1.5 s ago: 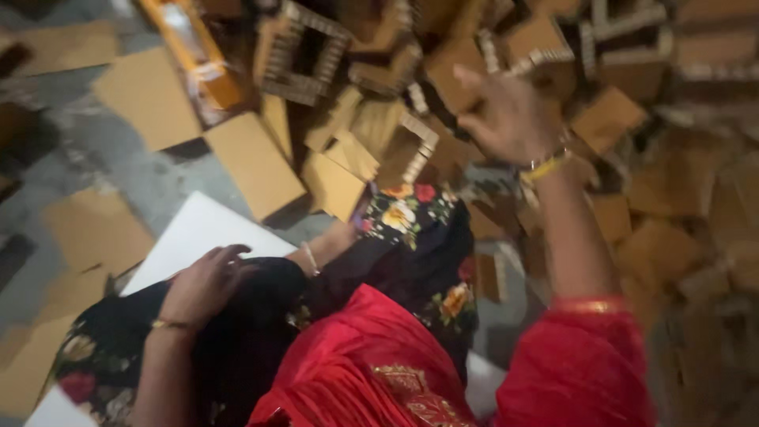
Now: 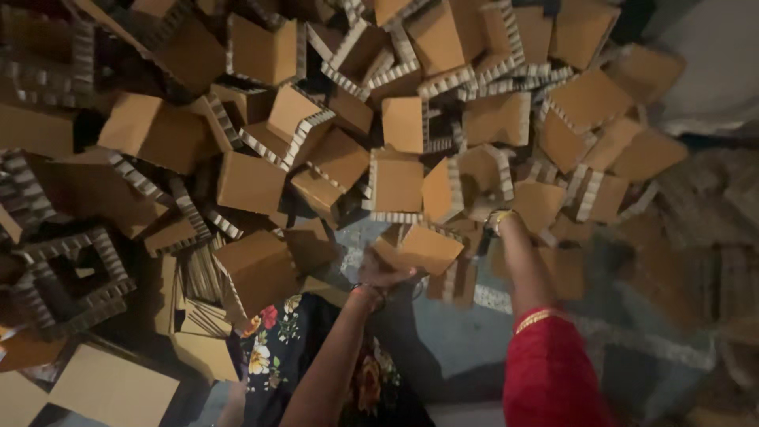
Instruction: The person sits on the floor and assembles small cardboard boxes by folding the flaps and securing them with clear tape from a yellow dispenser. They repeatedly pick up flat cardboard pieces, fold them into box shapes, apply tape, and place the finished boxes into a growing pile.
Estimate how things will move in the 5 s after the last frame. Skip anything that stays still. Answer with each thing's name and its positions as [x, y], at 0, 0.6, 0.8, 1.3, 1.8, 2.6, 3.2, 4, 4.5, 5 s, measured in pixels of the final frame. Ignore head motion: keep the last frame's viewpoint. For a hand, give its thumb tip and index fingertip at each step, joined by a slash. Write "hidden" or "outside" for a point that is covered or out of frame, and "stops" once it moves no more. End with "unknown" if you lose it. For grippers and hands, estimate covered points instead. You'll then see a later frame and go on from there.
bunch of folded honeycomb cardboard pieces: [448, 219] [448, 295] [426, 304] [89, 135] hidden hidden hidden hidden hidden hidden
nested honeycomb cardboard corner pieces: hidden hidden hidden hidden [380, 250] [402, 241] [384, 250] [378, 264] [375, 280] [366, 290]
two-panel honeycomb cardboard piece: [557, 272] [557, 272] [557, 272] [557, 272] [522, 288] [474, 285] [490, 237] [454, 270] [597, 281] [502, 283]
folded brown cardboard corner piece: hidden hidden hidden [504, 344] [504, 344] [452, 327] [455, 344] stops
small honeycomb cardboard corner piece: hidden hidden hidden hidden [436, 262] [436, 262] [436, 262] [436, 262] [436, 262] [423, 279]
left hand: [413, 269]/[387, 243] [414, 335]/[389, 263] [378, 355]/[349, 276] [11, 333]/outside [223, 399]/[214, 388] [382, 255]/[388, 239] [398, 275]/[391, 240] [383, 268]/[335, 237] [395, 298]/[407, 278] [393, 298]/[413, 278]
right hand: [480, 210]/[497, 201] [453, 235]/[470, 222] [406, 223]/[424, 198] [317, 227]/[327, 188] [523, 269]/[539, 259] [477, 280]/[487, 257] [491, 251]/[504, 234] [451, 270]/[461, 250] [553, 275]/[575, 259] [490, 297]/[501, 270]

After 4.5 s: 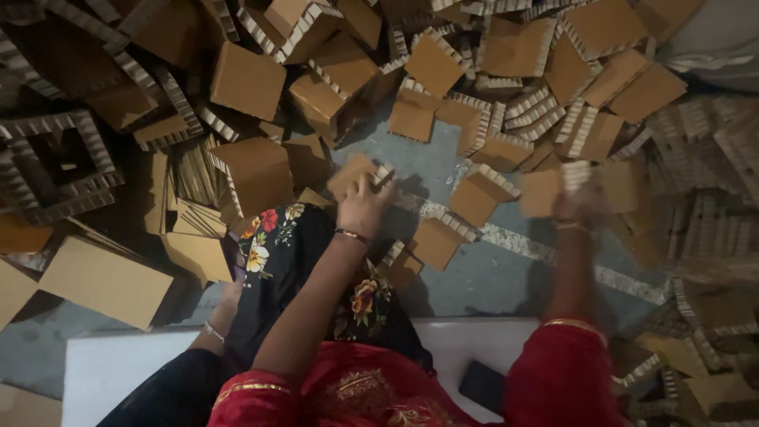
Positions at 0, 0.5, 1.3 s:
nested honeycomb cardboard corner pieces: [359, 180] [350, 194] [361, 190]
two-panel honeycomb cardboard piece: [579, 190] [485, 183] [468, 247]
small honeycomb cardboard corner piece: [483, 196] [407, 191] [417, 234]
right hand: [536, 191]/[559, 176] [473, 207]/[487, 180] [476, 248]/[477, 229]

